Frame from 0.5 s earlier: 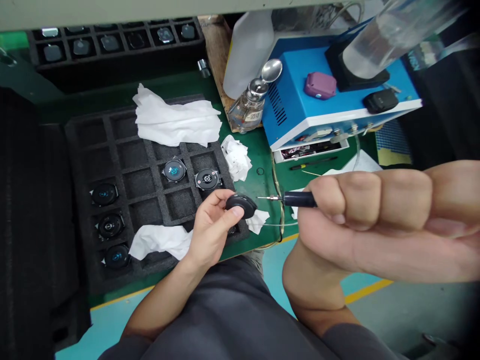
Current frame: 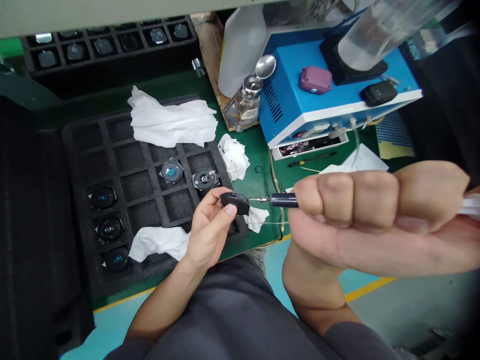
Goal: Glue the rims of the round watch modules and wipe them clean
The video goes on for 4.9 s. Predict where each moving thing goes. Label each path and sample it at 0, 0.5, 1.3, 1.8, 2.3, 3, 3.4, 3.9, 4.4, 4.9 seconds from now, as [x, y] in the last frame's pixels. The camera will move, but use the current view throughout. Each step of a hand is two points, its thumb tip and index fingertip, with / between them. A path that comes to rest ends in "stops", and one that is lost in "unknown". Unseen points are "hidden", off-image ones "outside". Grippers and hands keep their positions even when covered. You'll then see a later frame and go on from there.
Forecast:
round black watch module: [235, 203] [236, 204] [236, 204] [232, 202] [237, 204] [235, 202] [236, 202] [235, 202] [231, 199] [231, 192]
glue syringe with black tip: [291, 200] [279, 201] [279, 200] [283, 201] [287, 201] [277, 202] [279, 202] [274, 182] [271, 168] [259, 177]
left hand: [238, 206]/[230, 194] [239, 207]/[231, 197] [239, 208]/[230, 198] [236, 205]/[229, 189] [239, 206]/[230, 193] [240, 207]/[229, 196] [240, 207]/[227, 196] [239, 206]/[226, 195] [235, 202]/[227, 190] [233, 196]/[227, 183]
right hand: outside/[405, 230] [465, 169]/[389, 231] [453, 169]/[386, 229] unknown

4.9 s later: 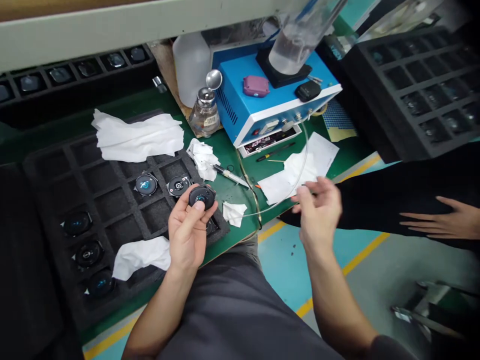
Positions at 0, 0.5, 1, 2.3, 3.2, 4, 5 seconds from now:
round black watch module: [202, 197] [207, 191] [211, 195] stops
clear flexible tube with nozzle: [295, 187] [328, 191] [305, 176] [292, 166] stops
left hand: [202, 199]/[198, 189] [181, 197]/[199, 187] [200, 200]/[204, 186] [203, 200]/[206, 185] stops
right hand: [293, 188]/[304, 179] [310, 221]/[305, 221] [250, 193]/[250, 190] [242, 185]/[239, 182] stops

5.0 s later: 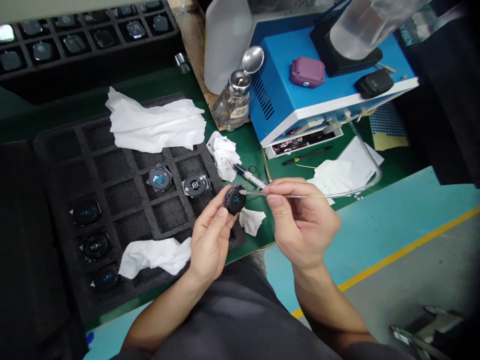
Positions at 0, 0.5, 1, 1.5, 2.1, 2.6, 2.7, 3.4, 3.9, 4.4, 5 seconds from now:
clear flexible tube with nozzle: [371, 184] [371, 184] [372, 184] [374, 183] [378, 176] [380, 175] [379, 175] [379, 174] [377, 177] stops

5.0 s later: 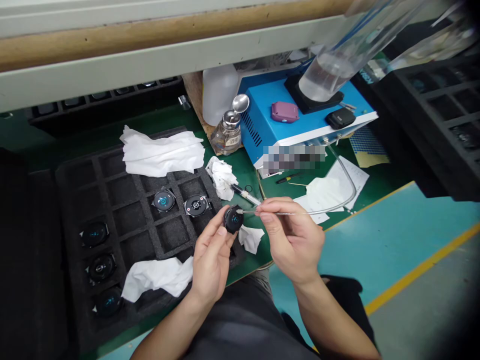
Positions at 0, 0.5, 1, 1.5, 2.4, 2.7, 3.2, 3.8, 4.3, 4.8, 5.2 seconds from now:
round black watch module: [233, 219] [234, 219] [233, 218] [233, 218] [233, 218] [233, 218] [233, 218] [234, 221] [216, 224] [227, 228] [224, 230]
clear flexible tube with nozzle: [349, 200] [348, 199] [349, 197] [349, 198] [349, 198] [350, 198] [349, 198] [386, 222] [327, 205] stops
left hand: [225, 224]/[227, 207] [226, 223]/[226, 207] [224, 223]/[225, 207] [224, 222]/[226, 207] [226, 223]/[226, 207] [225, 223]/[226, 207] [225, 223]/[225, 207] [224, 225]/[224, 209] [222, 226]/[207, 212] [232, 231]/[218, 217] [232, 234]/[220, 221]
right hand: [263, 216]/[260, 211] [263, 214]/[260, 210] [262, 213]/[259, 209] [263, 214]/[259, 209] [262, 214]/[259, 210] [262, 214]/[259, 210] [262, 214]/[259, 210] [306, 215]/[302, 213] [300, 239]/[296, 246] [255, 204]/[248, 194] [247, 200]/[243, 192]

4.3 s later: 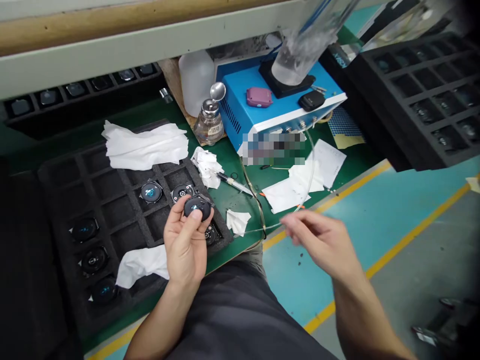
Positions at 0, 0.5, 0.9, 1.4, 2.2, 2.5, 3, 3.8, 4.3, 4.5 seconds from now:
round black watch module: [197, 208] [208, 211] [205, 213] [207, 214] [205, 215] [206, 217] [185, 227] [169, 239] stops
glue syringe with black tip: [236, 184] [234, 183] [230, 184] [220, 167] [215, 172] [218, 175] [225, 181] stops
left hand: [202, 209]/[189, 199] [212, 213]/[200, 202] [212, 216]/[202, 206] [212, 216]/[202, 204] [213, 219]/[203, 210] [212, 220]/[203, 211] [157, 235]/[179, 215] [94, 283]/[161, 222] [88, 287]/[160, 224] [86, 288]/[159, 224]
right hand: [278, 216]/[276, 224] [238, 190]/[231, 182] [230, 186]/[226, 180] [207, 169]/[209, 161] [220, 169]/[212, 166] [226, 172]/[220, 168] [234, 179]/[231, 175] stops

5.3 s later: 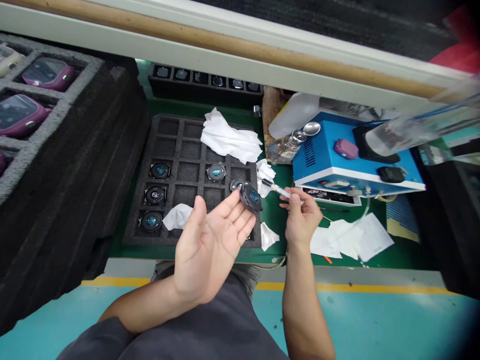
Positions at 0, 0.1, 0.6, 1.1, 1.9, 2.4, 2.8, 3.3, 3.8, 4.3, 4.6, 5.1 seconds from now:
round black watch module: [251, 198] [251, 197] [252, 199] [253, 200] [234, 203] [195, 153] [204, 154] stops
round black watch module: [216, 172] [216, 172] [216, 172] [216, 172] [216, 172] [216, 172] [216, 172] [213, 171] [224, 167] [233, 177] [236, 180] [238, 188]
glue syringe with black tip: [281, 191] [281, 191] [281, 191] [281, 191] [284, 191] [291, 183] [293, 194] [295, 207] [295, 207] [279, 194] [290, 193] [291, 163]
left hand: [197, 191]/[241, 185] [197, 191]/[241, 185] [200, 190]/[245, 183] [199, 190]/[245, 183] [223, 199]/[226, 193] [203, 157]/[197, 150] [208, 157]/[206, 152] [199, 157]/[196, 145] [200, 149]/[198, 140] [250, 181]/[240, 175] [250, 182]/[243, 179] [246, 188]/[242, 177]
right hand: [294, 194]/[290, 191] [294, 194]/[290, 191] [293, 193]/[290, 191] [293, 193]/[290, 191] [292, 193]/[290, 190] [281, 183]/[274, 175] [245, 186]/[242, 173] [219, 175]/[215, 162] [227, 175]/[226, 169] [287, 201]/[282, 193] [300, 201]/[294, 196] [288, 161]/[285, 160]

